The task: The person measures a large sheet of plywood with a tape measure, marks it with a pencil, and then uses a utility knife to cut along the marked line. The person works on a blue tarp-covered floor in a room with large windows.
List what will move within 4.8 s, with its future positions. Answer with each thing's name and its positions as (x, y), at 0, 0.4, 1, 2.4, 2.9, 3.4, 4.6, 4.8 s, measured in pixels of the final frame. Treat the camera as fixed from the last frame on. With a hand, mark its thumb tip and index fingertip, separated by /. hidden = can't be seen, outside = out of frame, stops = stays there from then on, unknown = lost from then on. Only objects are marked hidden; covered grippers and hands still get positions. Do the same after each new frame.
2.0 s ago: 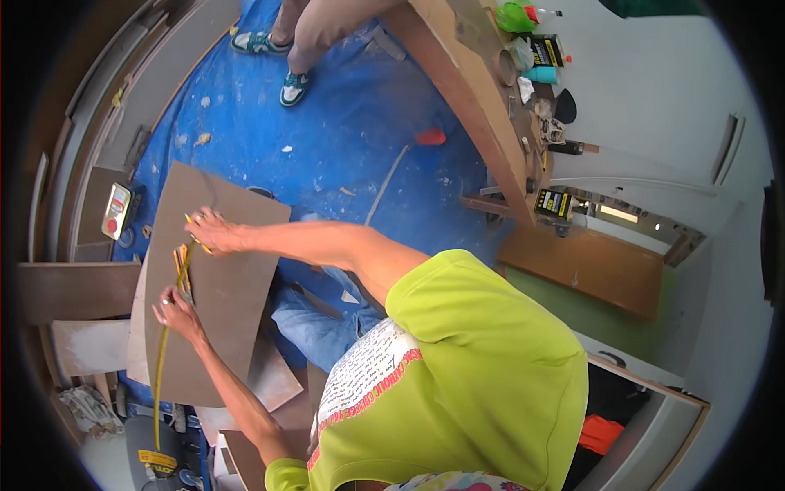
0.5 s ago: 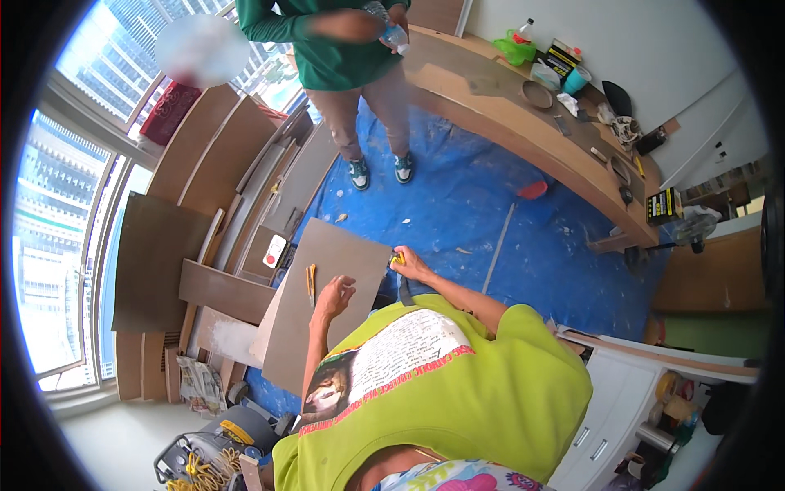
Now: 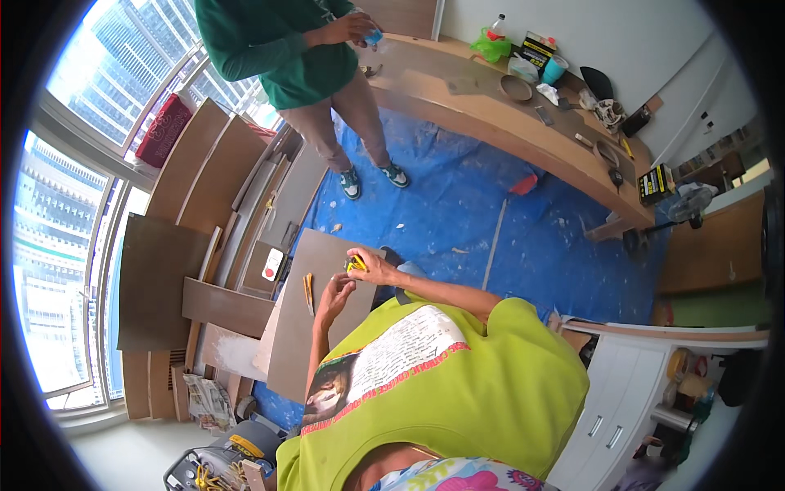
yellow and black tape measure: (356, 264) (362, 260) (398, 225) (400, 211) (397, 220) (410, 215) (443, 153) (428, 159)
yellow pencil: (357, 265) (366, 262) (423, 199) (684, 147) hidden hidden hidden hidden
left hand: (354, 283)/(353, 275) (353, 261)/(360, 261) (392, 220)/(390, 220) (397, 204)/(391, 205) (394, 212)/(390, 213) (409, 208)/(406, 208) (443, 148)/(434, 146) (430, 153)/(422, 151)
right hand: (352, 273)/(353, 252) (357, 272)/(353, 247) (413, 206)/(412, 187) (690, 173)/(690, 135) unknown

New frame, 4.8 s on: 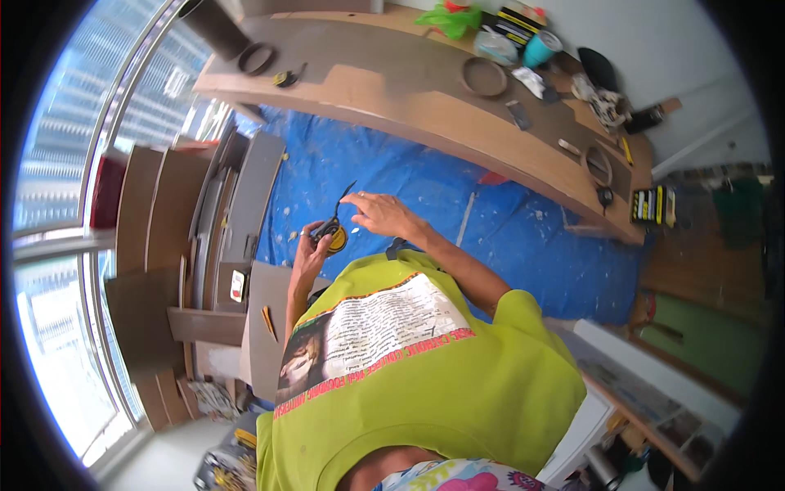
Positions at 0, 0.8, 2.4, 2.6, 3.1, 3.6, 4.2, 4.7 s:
yellow and black tape measure: (330, 237) (281, 292) (243, 361) (264, 391) (261, 381) (258, 374) (276, 369) (304, 339)
left hand: (330, 234)/(325, 222) (283, 295)/(274, 286) (242, 359)/(242, 377) (259, 385)/(268, 407) (258, 377)/(267, 394) (254, 371)/(262, 387) (276, 366)/(284, 376) (303, 342)/(304, 342)
right hand: (356, 217)/(348, 197) (290, 283)/(273, 274) (250, 352)/(243, 361) (265, 375)/(263, 394) (263, 367)/(260, 384) (260, 360)/(257, 376) (273, 365)/(269, 375) (280, 315)/(273, 316)

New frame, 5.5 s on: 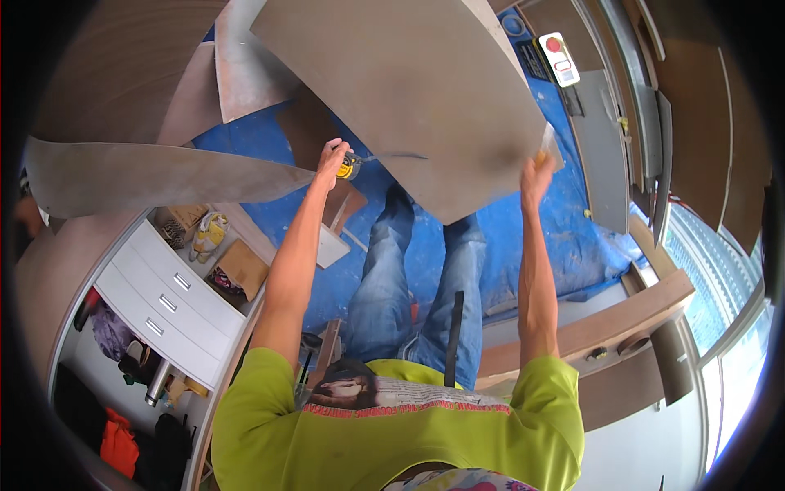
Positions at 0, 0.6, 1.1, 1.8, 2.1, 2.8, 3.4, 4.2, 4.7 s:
yellow and black tape measure: (347, 166) (352, 159) (410, 293) (404, 326) (413, 239) (408, 222) (349, 73) (333, 18) (333, 18)
orange utility knife: (543, 147) (556, 201) (631, 210) (553, 42) (531, 34) (504, 22) (489, 24) (503, 31) (496, 26)
large grey-brown plywood sheet: (411, 92) (422, 84) (464, 150) (346, 194) (367, 155) (375, 120) (395, 112) (390, 113) (379, 118)
left hand: (348, 143)/(346, 141) (355, 133)/(358, 129) (421, 272)/(423, 247) (395, 297)/(403, 302) (402, 216)/(410, 222) (400, 196)/(412, 206) (351, 65)/(328, 68) (317, 36)/(305, 24) unknown
right hand: (529, 157)/(537, 154) (553, 177)/(556, 180) (635, 187)/(632, 186) (522, 38)/(531, 37) (513, 31)/(519, 23) (492, 32)/(514, 28) (480, 34)/(498, 30) (493, 38)/(511, 31) (487, 37)/(503, 32)

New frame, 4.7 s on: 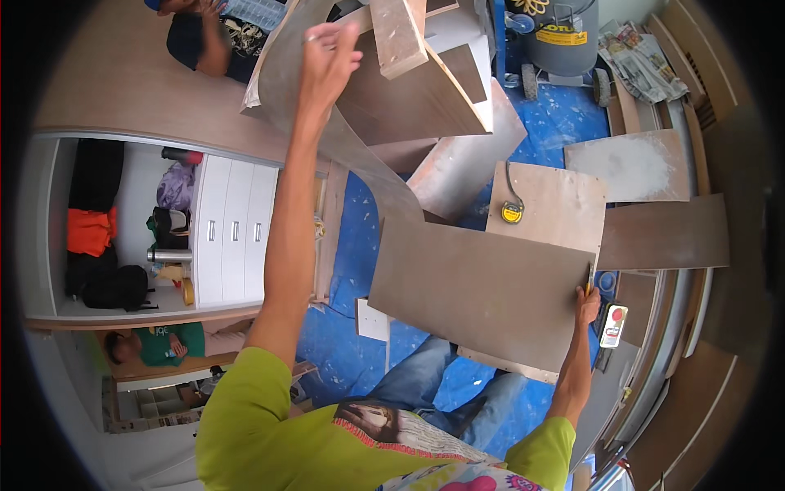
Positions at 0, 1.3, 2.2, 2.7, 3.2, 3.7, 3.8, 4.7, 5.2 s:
orange utility knife: (589, 285) (584, 279) (586, 288) (522, 316) (523, 314) (525, 312) (525, 311) (505, 375) (505, 375)
large grey-brown plywood sheet: (481, 290) (484, 290) (490, 299) (497, 299) stops
long wooden straightedge strip: (397, 27) (515, 287) (521, 300) (529, 283) (529, 283) (529, 282) (529, 283) (522, 303) (518, 299)
left hand: (353, 34)/(352, 38) (498, 384)/(501, 356) (498, 310)/(501, 293) (512, 287)/(516, 260) (522, 286)/(521, 258) (524, 285)/(522, 256) (523, 284)/(522, 255) stops
right hand: (579, 288)/(590, 291) (573, 284)/(586, 286) (576, 289)/(590, 291) (509, 322)/(529, 316) (511, 323)/(530, 314) (513, 322)/(532, 314) (514, 322)/(532, 313) (493, 377)/(510, 377) unknown

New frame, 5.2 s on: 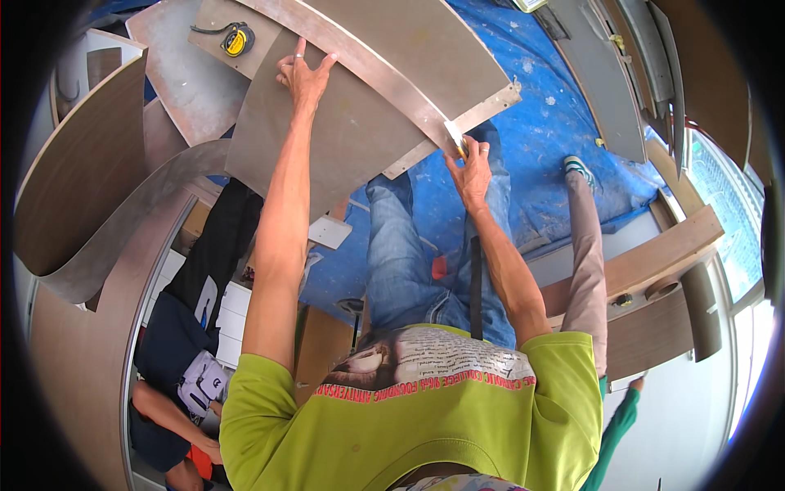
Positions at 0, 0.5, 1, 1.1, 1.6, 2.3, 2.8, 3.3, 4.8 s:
orange utility knife: (458, 143) (457, 142) (459, 144) (458, 144) (459, 145) (459, 145) (459, 145) hidden (464, 121)
left hand: (337, 57)/(302, 42) (338, 58)/(303, 42) (338, 59)/(305, 41) (339, 58)/(305, 41) (351, 30)/(295, 38) (350, 32)/(292, 38) (350, 32)/(291, 37) (349, 34)/(288, 37) (360, 61)/(303, 22)

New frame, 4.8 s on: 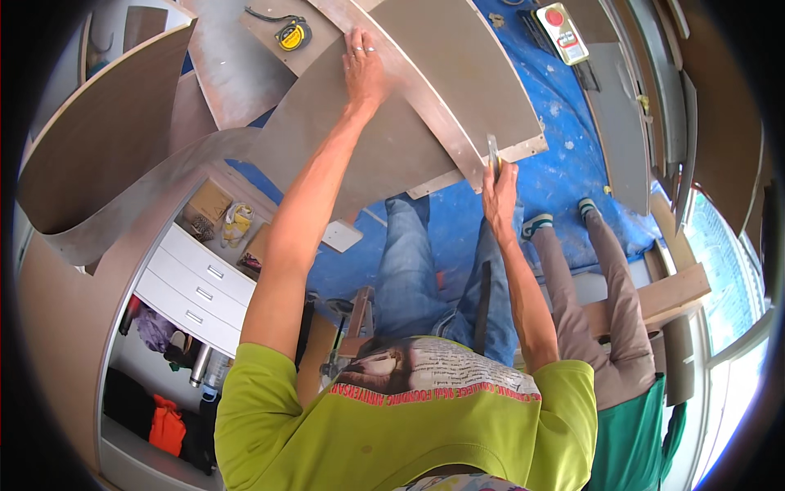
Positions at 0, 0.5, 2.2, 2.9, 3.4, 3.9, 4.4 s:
orange utility knife: (494, 160) (401, 33) (389, 35) (460, 129) (489, 177) (509, 187) (496, 155)
right hand: (485, 167)/(496, 160) (406, 43)/(411, 34) (392, 55)/(402, 44) (465, 144)/(467, 134) (494, 190)/(496, 181) (510, 186)/(506, 190) (498, 158)/(489, 147)

